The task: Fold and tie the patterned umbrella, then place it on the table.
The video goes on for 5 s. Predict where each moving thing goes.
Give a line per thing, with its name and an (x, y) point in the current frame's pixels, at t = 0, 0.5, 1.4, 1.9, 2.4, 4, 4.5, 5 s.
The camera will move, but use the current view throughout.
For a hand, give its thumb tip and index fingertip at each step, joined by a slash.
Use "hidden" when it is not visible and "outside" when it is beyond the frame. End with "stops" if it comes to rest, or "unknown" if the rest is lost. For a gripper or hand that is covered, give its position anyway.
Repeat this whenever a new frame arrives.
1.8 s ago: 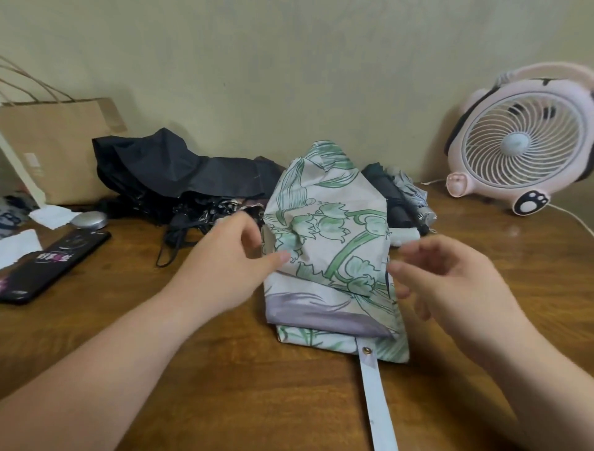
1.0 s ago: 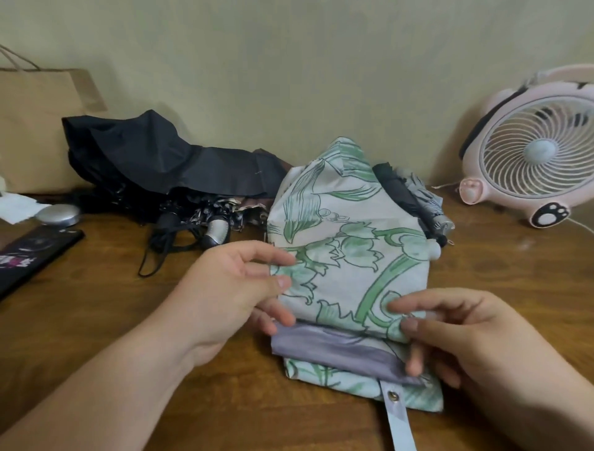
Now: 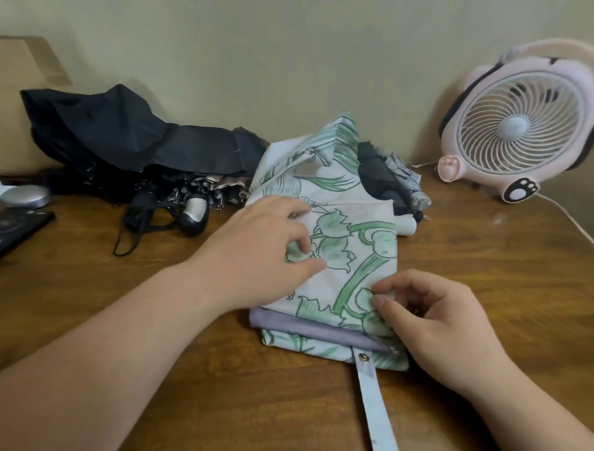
left hand: (330, 257)/(316, 247) (324, 275)/(336, 211) (318, 253)/(321, 249) (315, 258)/(337, 238) (320, 253)/(333, 214) (340, 329)/(346, 276) (308, 325)/(345, 264) (265, 313)/(266, 304)
right hand: (372, 300)/(374, 299) (290, 233)/(293, 191) (389, 256)/(379, 209) (384, 250)/(375, 209) (393, 224)/(394, 223) (365, 350)/(331, 269) (392, 315)/(364, 311) unknown

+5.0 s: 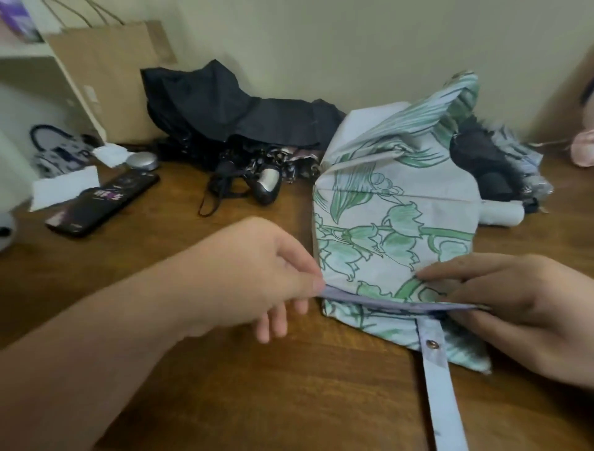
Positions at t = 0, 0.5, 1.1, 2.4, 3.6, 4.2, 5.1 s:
green and white floral umbrella: (394, 223) (411, 223) (413, 222) (409, 222) (394, 208) (390, 223) (397, 224)
left hand: (322, 287)/(324, 278) (332, 317)/(302, 258) (332, 311)/(318, 250) (401, 280)/(422, 236) (403, 282)/(398, 282) (368, 194)/(317, 232) (330, 250)/(323, 259)

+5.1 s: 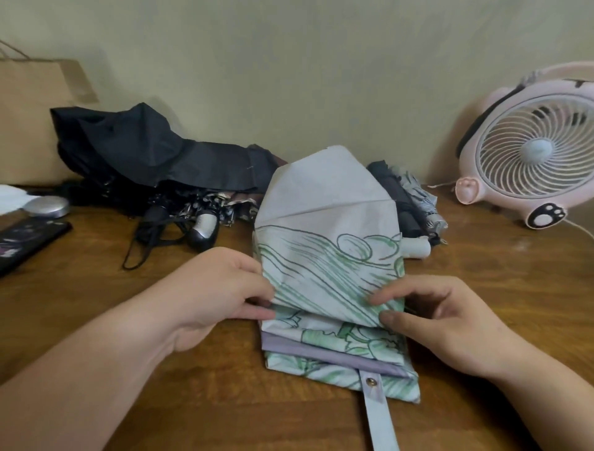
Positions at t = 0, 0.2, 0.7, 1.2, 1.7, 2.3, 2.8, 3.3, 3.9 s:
left hand: (272, 298)/(265, 307) (268, 308)/(248, 317) (280, 283)/(248, 302) (278, 312)/(268, 305) (290, 271)/(253, 268) (310, 320)/(327, 277) (321, 341)/(332, 293) (330, 313)/(322, 325) (295, 316)/(303, 275)
right hand: (382, 316)/(370, 303) (385, 324)/(379, 318) (379, 306)/(364, 296) (383, 305)/(372, 299) (376, 315)/(364, 303) (379, 320)/(366, 314) (309, 271)/(316, 224) (338, 256)/(363, 209) (339, 309)/(335, 271)

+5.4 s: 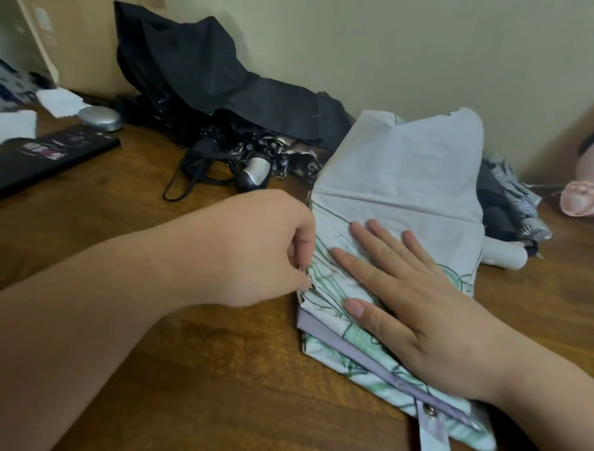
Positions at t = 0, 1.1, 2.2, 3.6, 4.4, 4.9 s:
green and white floral umbrella: (394, 265) (392, 267) (398, 266) (394, 242) (402, 231) (408, 239)
left hand: (316, 283)/(305, 270) (309, 283)/(298, 290) (316, 280)/(327, 273) (310, 331)/(297, 325) (395, 98)/(363, 95) (429, 108)/(413, 121)
right hand: (353, 300)/(333, 242) (355, 304)/(343, 232) (344, 336)/(345, 228) (344, 323)/(348, 225) (377, 298)/(375, 255) (402, 308)/(411, 285)

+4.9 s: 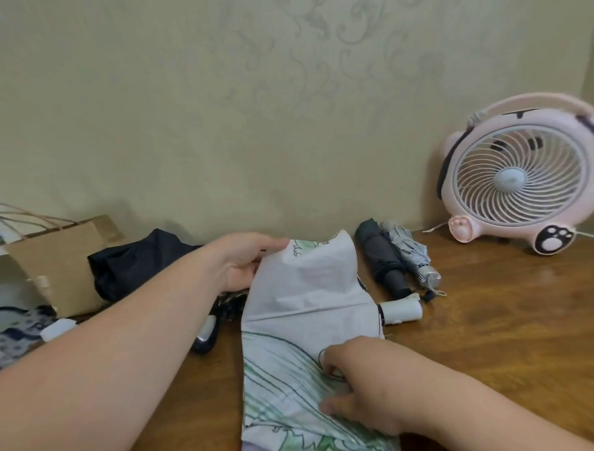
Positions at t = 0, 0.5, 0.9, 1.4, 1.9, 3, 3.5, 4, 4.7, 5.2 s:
green and white floral umbrella: (314, 339) (317, 345) (314, 356) (307, 363) (306, 366) (315, 357) (322, 344) (315, 350) stops
left hand: (291, 245)/(292, 250) (258, 337)/(251, 293) (277, 353)/(257, 335) (257, 347)/(246, 323) (265, 370)/(253, 321) (332, 332)/(334, 282) (355, 350)/(364, 306) (351, 371)/(354, 320) (339, 353)/(323, 289) (345, 357)/(340, 306)
right hand: (317, 403)/(330, 376) (340, 421)/(329, 382) (356, 388)/(382, 372) (361, 406)/(375, 426) (353, 398)/(383, 439) (360, 395)/(389, 421) (371, 392)/(395, 410) (373, 392)/(396, 415) (403, 352)/(379, 279) (379, 335)/(373, 322)

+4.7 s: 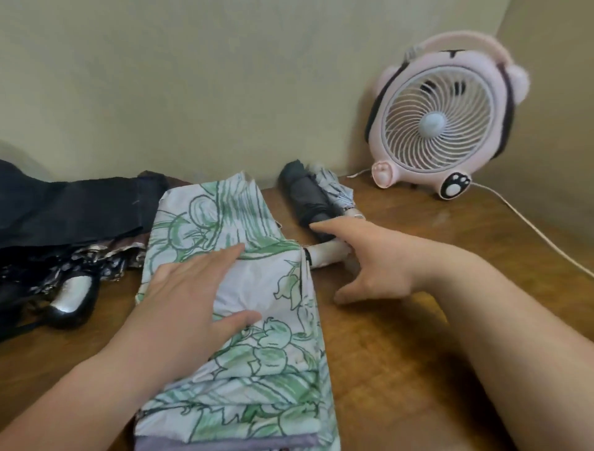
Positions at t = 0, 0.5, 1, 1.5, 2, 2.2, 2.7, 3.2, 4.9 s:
green and white floral umbrella: (237, 302) (241, 305) (237, 313) (232, 326) (237, 324) (241, 324) (237, 318) (237, 313) (235, 334)
left hand: (265, 305)/(246, 234) (272, 309)/(267, 253) (270, 322)/(275, 261) (273, 326)/(273, 259) (273, 325)/(300, 310) (267, 312)/(283, 294) (264, 300)/(256, 261) (268, 298)/(259, 254) outside/(225, 389)
right hand: (333, 297)/(310, 222) (309, 282)/(302, 268) (322, 288)/(294, 255) (286, 306)/(324, 329) (294, 295)/(320, 280) (282, 312)/(264, 264) (282, 301)/(266, 260) (279, 302)/(266, 249) (244, 339)/(245, 249)

